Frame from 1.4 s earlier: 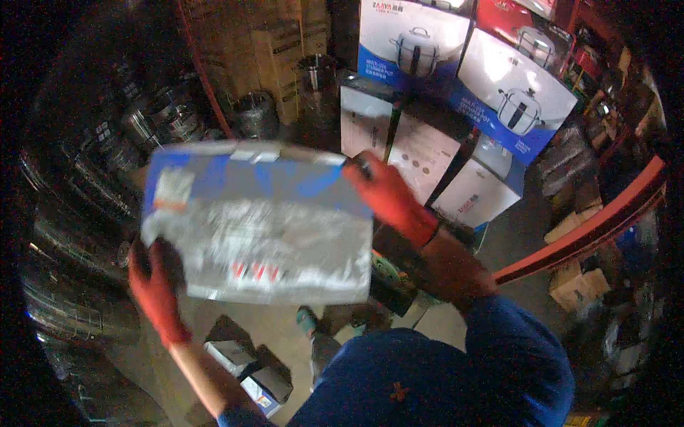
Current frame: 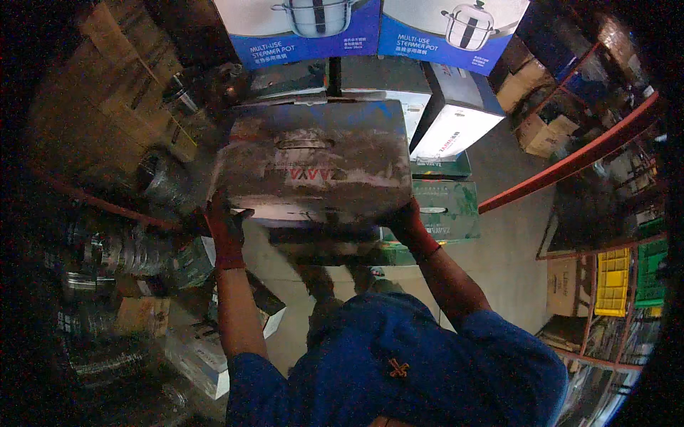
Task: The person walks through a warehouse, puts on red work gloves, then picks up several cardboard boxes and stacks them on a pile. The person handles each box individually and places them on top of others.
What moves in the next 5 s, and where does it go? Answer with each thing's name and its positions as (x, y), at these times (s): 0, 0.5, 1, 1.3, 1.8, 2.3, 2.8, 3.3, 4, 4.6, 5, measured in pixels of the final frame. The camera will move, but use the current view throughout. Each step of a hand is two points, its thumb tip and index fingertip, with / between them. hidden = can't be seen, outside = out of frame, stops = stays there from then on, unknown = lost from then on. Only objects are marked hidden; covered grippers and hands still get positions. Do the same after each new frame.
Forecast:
dusty blue and white steamer pot box: (312, 162) (307, 159) (309, 158) (325, 231) stops
blue and white steamer pot box: (363, 386) (363, 386) (363, 386) (363, 386) (363, 386) (363, 386) (361, 375) (384, 382) (417, 365) (499, 222) (473, 202)
left hand: (220, 190)/(226, 183) (244, 186)/(245, 185) (245, 218)/(236, 205) (285, 287)/(276, 290) (379, 374)/(381, 378) (394, 408)/(398, 409) outside outside outside (469, 324)/(450, 292) (447, 235)/(429, 208)
right hand: (391, 194)/(386, 179) (374, 200)/(385, 172) (436, 187)/(421, 191) (408, 238)/(403, 243) (372, 244)/(373, 245) (380, 330)/(380, 325) (369, 384)/(377, 381) (374, 382)/(373, 379) (496, 363)/(488, 349) (587, 258)/(581, 246) (552, 200)/(550, 196)

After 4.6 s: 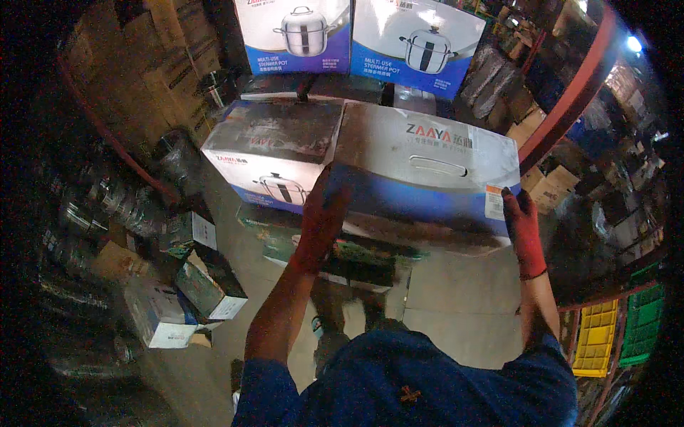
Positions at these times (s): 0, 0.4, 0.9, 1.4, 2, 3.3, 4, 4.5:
blue and white steamer pot box: (425, 176) (408, 162) (427, 171) (399, 175) stops
blue and white steamer pot box with white label: (243, 377) (243, 377) (243, 377) (243, 377) (243, 377) (206, 365) (169, 110) (225, 61)
left hand: (347, 191)/(336, 166) (351, 142)/(340, 122) (375, 129)/(369, 118) (342, 225)/(328, 210) (263, 418)/(262, 425) (200, 396)/(202, 393) (139, 201)/(121, 159) (214, 81)/(151, 64)
right hand: (507, 192)/(504, 188) (478, 158)/(478, 157) (476, 163)/(477, 157) (469, 154)/(472, 143) (297, 355)/(289, 349) (198, 347)/(203, 337) outside outside

